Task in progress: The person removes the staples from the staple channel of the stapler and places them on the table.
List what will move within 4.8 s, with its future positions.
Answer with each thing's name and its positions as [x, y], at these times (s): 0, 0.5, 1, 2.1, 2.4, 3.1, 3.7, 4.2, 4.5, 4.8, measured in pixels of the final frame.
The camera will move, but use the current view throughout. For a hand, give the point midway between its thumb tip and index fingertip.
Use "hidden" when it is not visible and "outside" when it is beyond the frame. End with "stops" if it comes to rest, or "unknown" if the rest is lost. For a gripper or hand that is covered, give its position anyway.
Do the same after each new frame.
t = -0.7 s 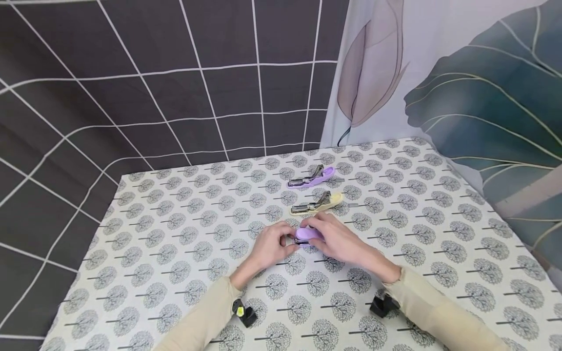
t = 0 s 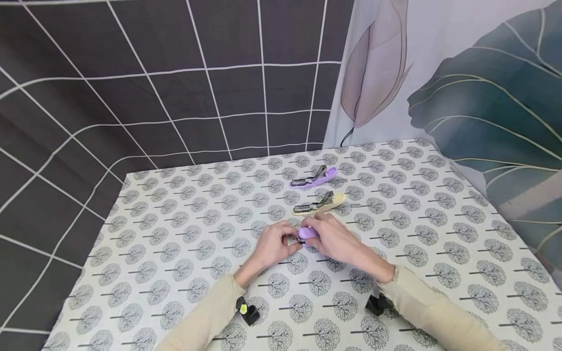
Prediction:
purple stapler: [309, 236] [312, 237] [315, 238] [319, 235] [321, 235] [324, 235] [325, 235] [319, 238] [321, 236] [322, 235]
right hand: [309, 236] [317, 235] [325, 233] [336, 232] [338, 232] [343, 234] [347, 228] [331, 230] [319, 239] [313, 242]

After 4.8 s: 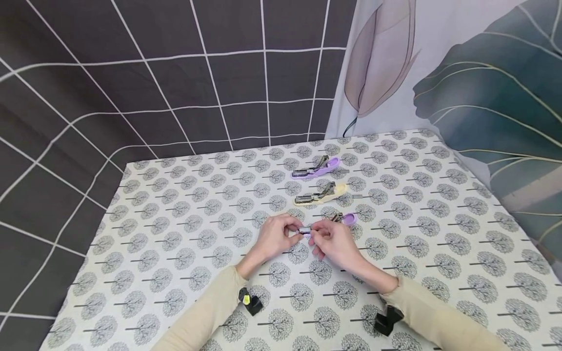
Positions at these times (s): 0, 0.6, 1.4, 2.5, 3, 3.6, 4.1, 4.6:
silver strip of staples: [306, 229] [305, 229] [304, 229] [304, 229] [307, 227] [313, 224] [325, 218] [353, 210]
right hand: [314, 234] [312, 234] [312, 234] [312, 230] [316, 229] [322, 225] [337, 221] [361, 211]

